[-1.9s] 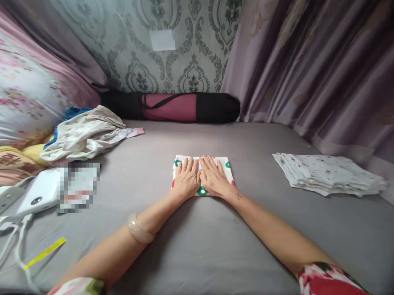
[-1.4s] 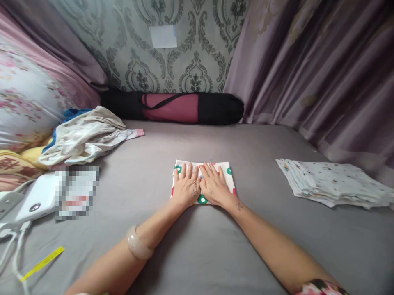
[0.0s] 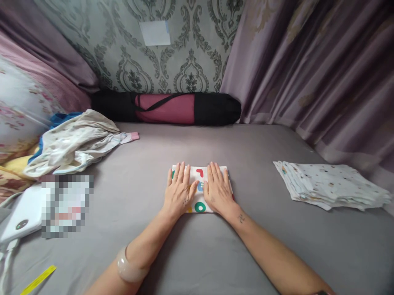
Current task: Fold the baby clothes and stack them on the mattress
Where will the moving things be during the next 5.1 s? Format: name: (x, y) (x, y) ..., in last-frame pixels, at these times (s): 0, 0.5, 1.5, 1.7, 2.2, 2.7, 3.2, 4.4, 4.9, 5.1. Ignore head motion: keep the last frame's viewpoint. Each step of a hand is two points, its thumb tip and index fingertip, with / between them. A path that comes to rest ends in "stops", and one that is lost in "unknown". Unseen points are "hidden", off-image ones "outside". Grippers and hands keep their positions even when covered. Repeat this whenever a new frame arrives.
left hand: (196, 183)/(189, 169) (192, 180)/(183, 166) (150, 165)/(164, 163) (149, 165)/(164, 163) (150, 165)/(163, 164) (152, 164)/(164, 164) (177, 170)/(178, 165) (184, 173)/(183, 168) (184, 172)/(184, 169) (183, 166)/(185, 161)
right hand: (205, 182)/(208, 167) (212, 180)/(218, 166) (201, 178)/(203, 165) (194, 180)/(195, 167) (172, 183)/(175, 168) (177, 184)/(179, 168) (194, 185)/(197, 171) (213, 167)/(216, 171) (217, 174)/(219, 170) (223, 171)/(217, 165)

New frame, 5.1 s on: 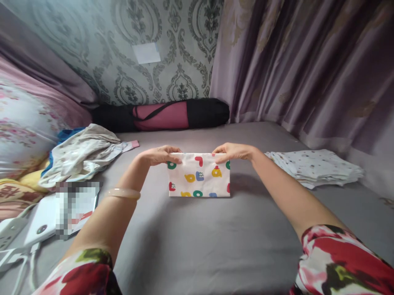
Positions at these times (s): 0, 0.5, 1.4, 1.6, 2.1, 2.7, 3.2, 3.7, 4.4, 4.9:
folded white cloth with colorful letters: (199, 175) (197, 159) (196, 170) stops
left hand: (181, 163)/(183, 159) (176, 166)/(184, 164) (188, 178)/(185, 169) (186, 179)/(182, 170) (180, 179)/(177, 170) (169, 174)/(172, 169) (161, 173)/(166, 168) (164, 171)/(168, 165) (193, 167)/(193, 159) (189, 166)/(185, 158)
right hand: (216, 164)/(212, 160) (220, 162)/(210, 164) (201, 165)/(205, 156) (201, 166)/(206, 157) (187, 166)/(190, 156) (178, 165)/(182, 156) (171, 167)/(176, 157) (179, 163)/(182, 154) (196, 168)/(194, 158) (201, 166)/(204, 157)

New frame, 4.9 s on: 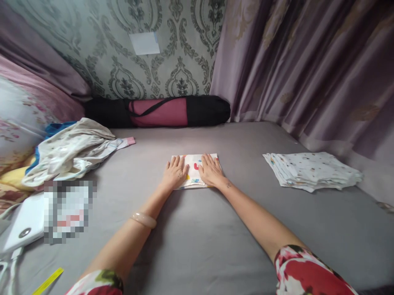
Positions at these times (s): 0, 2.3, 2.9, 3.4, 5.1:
folded white cloth with colorful letters: (195, 170) (249, 172) (348, 163) (343, 160) (287, 155)
left hand: (187, 166)/(184, 158) (210, 157)/(205, 153) (298, 161)/(298, 150) (304, 169)/(296, 154) (180, 176)/(182, 169)
right hand: (200, 166)/(203, 156) (249, 168)/(249, 168) (352, 164)/(341, 158) (356, 157)/(343, 153) (294, 153)/(299, 150)

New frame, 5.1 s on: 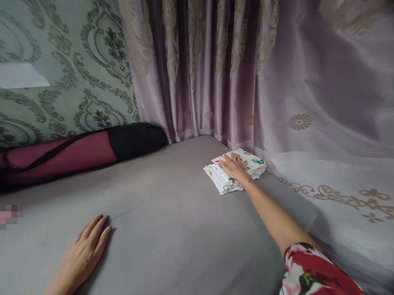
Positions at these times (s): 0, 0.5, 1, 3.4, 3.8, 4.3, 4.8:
pale pink long-sleeved baby shirt: hidden outside outside outside (7, 189) (45, 197) (77, 200)
left hand: (105, 236)/(111, 222) (111, 226)/(110, 215) (108, 226)/(108, 214) outside outside (9, 146)/outside (29, 157)/(3, 164)
right hand: (221, 160)/(225, 155) (223, 163)/(226, 158) (185, 182)/(186, 175) (125, 233)/(128, 214) (126, 229)/(126, 215) (104, 233)/(104, 211) (104, 238)/(92, 225)

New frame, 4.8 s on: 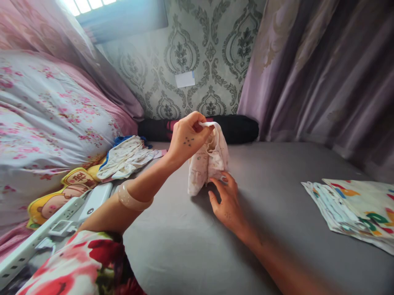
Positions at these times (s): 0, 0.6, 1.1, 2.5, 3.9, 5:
pale pink long-sleeved baby shirt: (208, 161) (215, 165) (248, 183) (236, 203) (210, 156) (210, 160)
left hand: (211, 127)/(203, 128) (189, 138)/(190, 135) (203, 165)/(203, 166) (212, 184)/(213, 183) (185, 121)/(182, 122) (189, 127)/(191, 127)
right hand: (213, 192)/(209, 180) (242, 170)/(241, 153) (288, 176)/(280, 175) (237, 186)/(239, 188) (243, 122)/(246, 124) (247, 132)/(248, 138)

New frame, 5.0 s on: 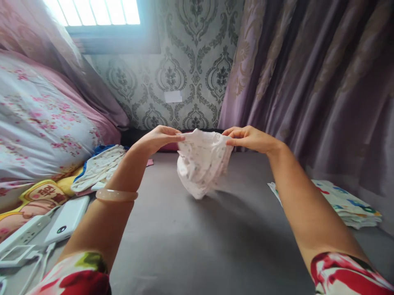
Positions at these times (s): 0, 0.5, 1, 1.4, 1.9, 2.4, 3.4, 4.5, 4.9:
pale pink long-sleeved baby shirt: (203, 161) (204, 164) (206, 153) (209, 169) (209, 239) (206, 235) (201, 200) (200, 198) (204, 196)
left hand: (184, 136)/(184, 137) (185, 134)/(184, 137) (182, 131)/(182, 134) (165, 148)/(166, 139) (175, 164)/(168, 169) (185, 183)/(181, 187) (189, 167)/(187, 168) (192, 166)/(187, 165) (205, 170)/(207, 168)
right hand: (226, 141)/(228, 146) (229, 133)/(230, 141) (226, 132)/(227, 136) (249, 151)/(245, 146) (234, 169)/(236, 174) (218, 185)/(221, 188) (214, 169)/(215, 168) (212, 166)/(212, 164) (239, 180)/(243, 187)

